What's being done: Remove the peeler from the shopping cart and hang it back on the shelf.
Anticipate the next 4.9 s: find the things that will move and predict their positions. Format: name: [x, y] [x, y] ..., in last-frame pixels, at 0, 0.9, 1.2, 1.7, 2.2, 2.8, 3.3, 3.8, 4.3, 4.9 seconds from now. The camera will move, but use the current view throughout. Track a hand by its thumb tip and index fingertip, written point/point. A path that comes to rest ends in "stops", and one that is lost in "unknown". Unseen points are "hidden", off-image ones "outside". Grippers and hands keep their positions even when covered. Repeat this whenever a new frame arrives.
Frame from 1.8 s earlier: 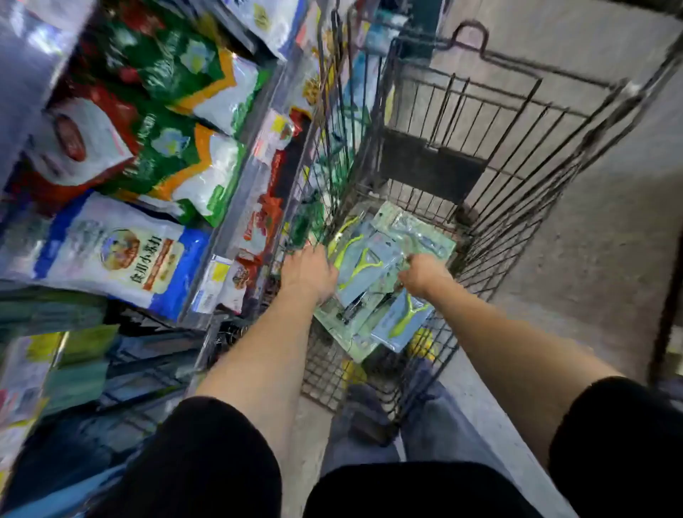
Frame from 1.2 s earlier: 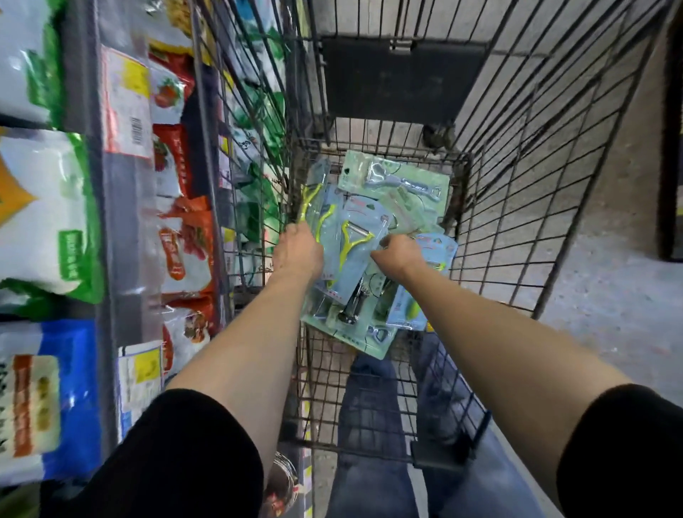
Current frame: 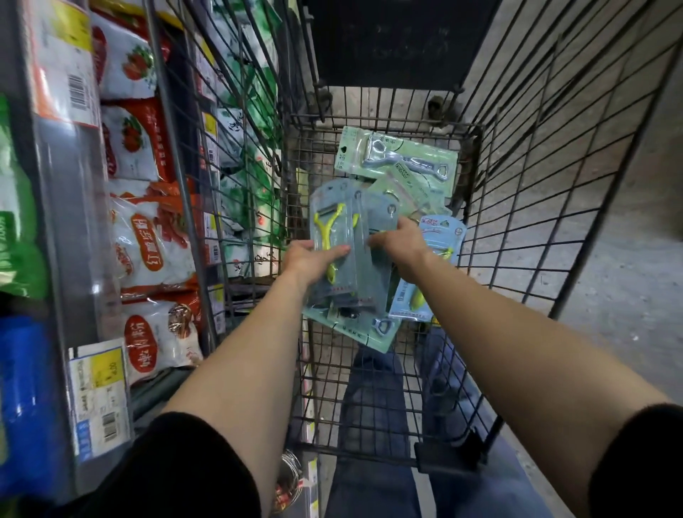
green peeler on blue card: [332, 237] [324, 249] [260, 472] outside outside outside outside outside outside outside
green peeler on blue card: [370, 244] [462, 249] [474, 367] outside outside outside outside outside outside outside
left hand: [353, 247]/[317, 245] [306, 241]/[283, 241] outside/[226, 502] unknown
right hand: [369, 245]/[373, 233] [465, 223]/[456, 197] [482, 351]/[451, 304] unknown

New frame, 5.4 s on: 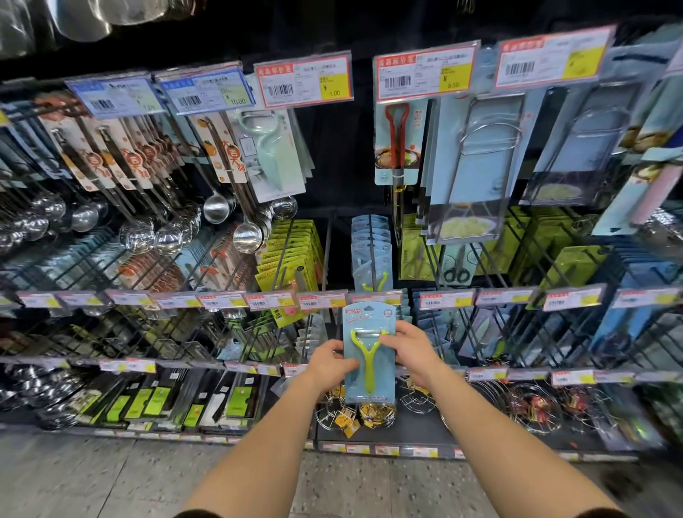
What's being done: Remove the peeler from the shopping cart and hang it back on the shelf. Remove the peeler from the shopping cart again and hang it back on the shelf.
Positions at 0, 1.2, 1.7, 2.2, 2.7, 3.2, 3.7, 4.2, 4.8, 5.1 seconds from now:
green peeler on blue card: [369, 352] [374, 330] [376, 284] stops
left hand: [357, 364]/[349, 352] [366, 342]/[348, 322] [366, 348]/[352, 328] [445, 386]/[439, 361] outside outside outside outside outside outside
right hand: [380, 342]/[376, 333] [387, 313]/[391, 301] [390, 345]/[399, 338] [504, 406]/[513, 388] outside outside outside outside outside outside

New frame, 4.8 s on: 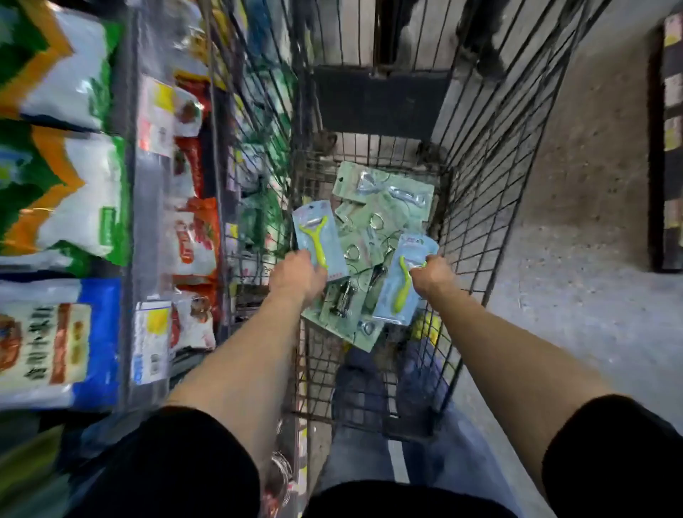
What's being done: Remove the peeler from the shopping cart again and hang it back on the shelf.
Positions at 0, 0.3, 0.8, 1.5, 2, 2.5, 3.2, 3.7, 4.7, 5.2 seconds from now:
green peeler on blue card: [319, 240] [320, 242] [319, 245] [329, 233] [265, 363] outside outside outside outside outside
green peeler on blue card: [404, 279] [403, 279] [394, 276] [423, 259] [419, 400] outside outside outside outside outside
left hand: [320, 264]/[308, 258] [324, 248]/[306, 244] [337, 254]/[315, 248] [354, 261]/[332, 245] [249, 441]/[245, 420] outside outside outside outside outside
right hand: [412, 267]/[427, 263] [400, 264]/[415, 259] [385, 264]/[407, 258] [419, 239]/[427, 223] [389, 360]/[382, 327] outside outside outside outside outside

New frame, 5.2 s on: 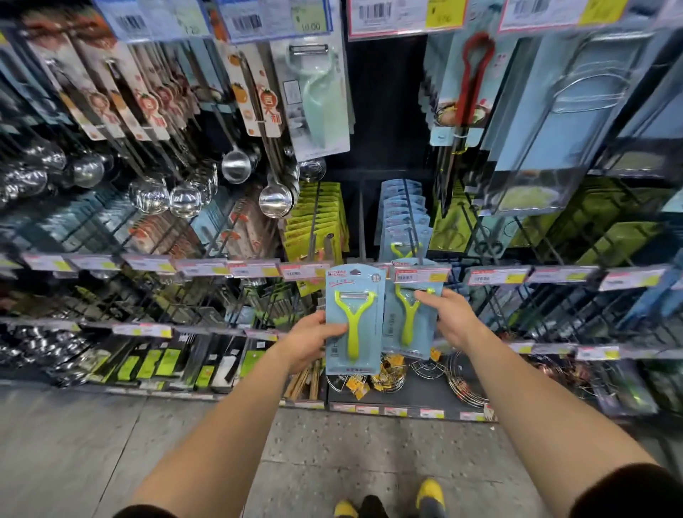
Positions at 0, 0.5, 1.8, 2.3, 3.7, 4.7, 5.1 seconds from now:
green peeler on blue card: [354, 319] [376, 325] [432, 317] [427, 302] [428, 290] [434, 269] [434, 269]
green peeler on blue card: [411, 310] [415, 287] [411, 251] [411, 251] hidden hidden hidden
left hand: [347, 329]/[349, 321] [359, 337]/[361, 330] [402, 322]/[396, 317] [401, 314]/[395, 310] [397, 309]/[394, 300] [459, 326]/[457, 315] [633, 379]/[627, 364]
right hand: [414, 295]/[413, 289] [429, 274]/[426, 275] [427, 296]/[423, 288] [423, 291]/[421, 284] [419, 280]/[422, 267] [495, 328]/[498, 318] outside

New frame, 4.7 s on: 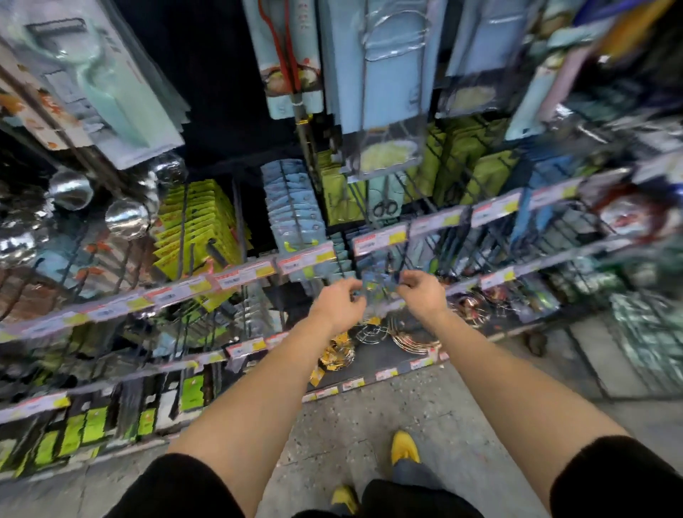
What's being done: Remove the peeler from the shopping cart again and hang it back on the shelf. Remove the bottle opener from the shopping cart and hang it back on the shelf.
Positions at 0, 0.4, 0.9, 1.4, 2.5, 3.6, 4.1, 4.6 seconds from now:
corkscrew bottle opener on green card: hidden hidden [668, 320] [668, 320] [668, 320] outside outside outside
left hand: [363, 297]/[362, 285] [510, 302]/[506, 289] outside outside outside outside outside outside
right hand: [398, 287]/[402, 277] [568, 327]/[574, 312] outside outside outside outside outside outside

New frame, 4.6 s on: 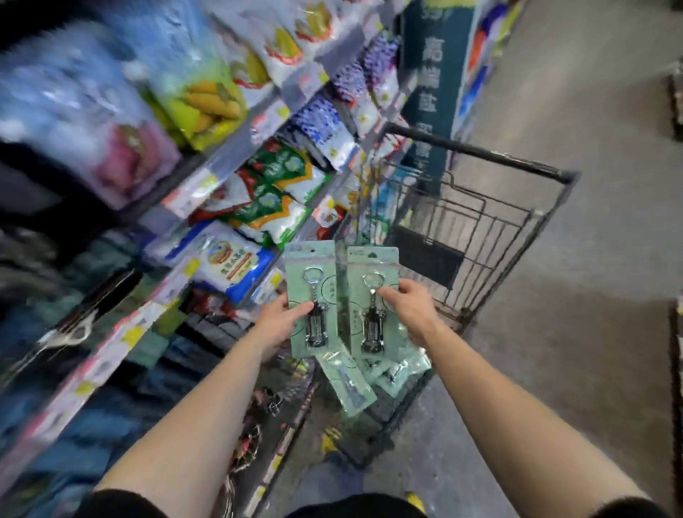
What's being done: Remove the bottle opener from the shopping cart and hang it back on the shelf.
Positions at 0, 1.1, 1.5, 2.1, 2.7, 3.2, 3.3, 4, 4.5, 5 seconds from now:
corkscrew bottle opener on green card: [313, 300] outside outside outside outside outside outside outside outside outside
corkscrew bottle opener on green card: [374, 303] outside outside outside outside outside outside outside outside outside
left hand: [319, 301]/[308, 295] outside unknown
right hand: [378, 289]/[380, 294] outside outside outside outside outside outside outside outside outside

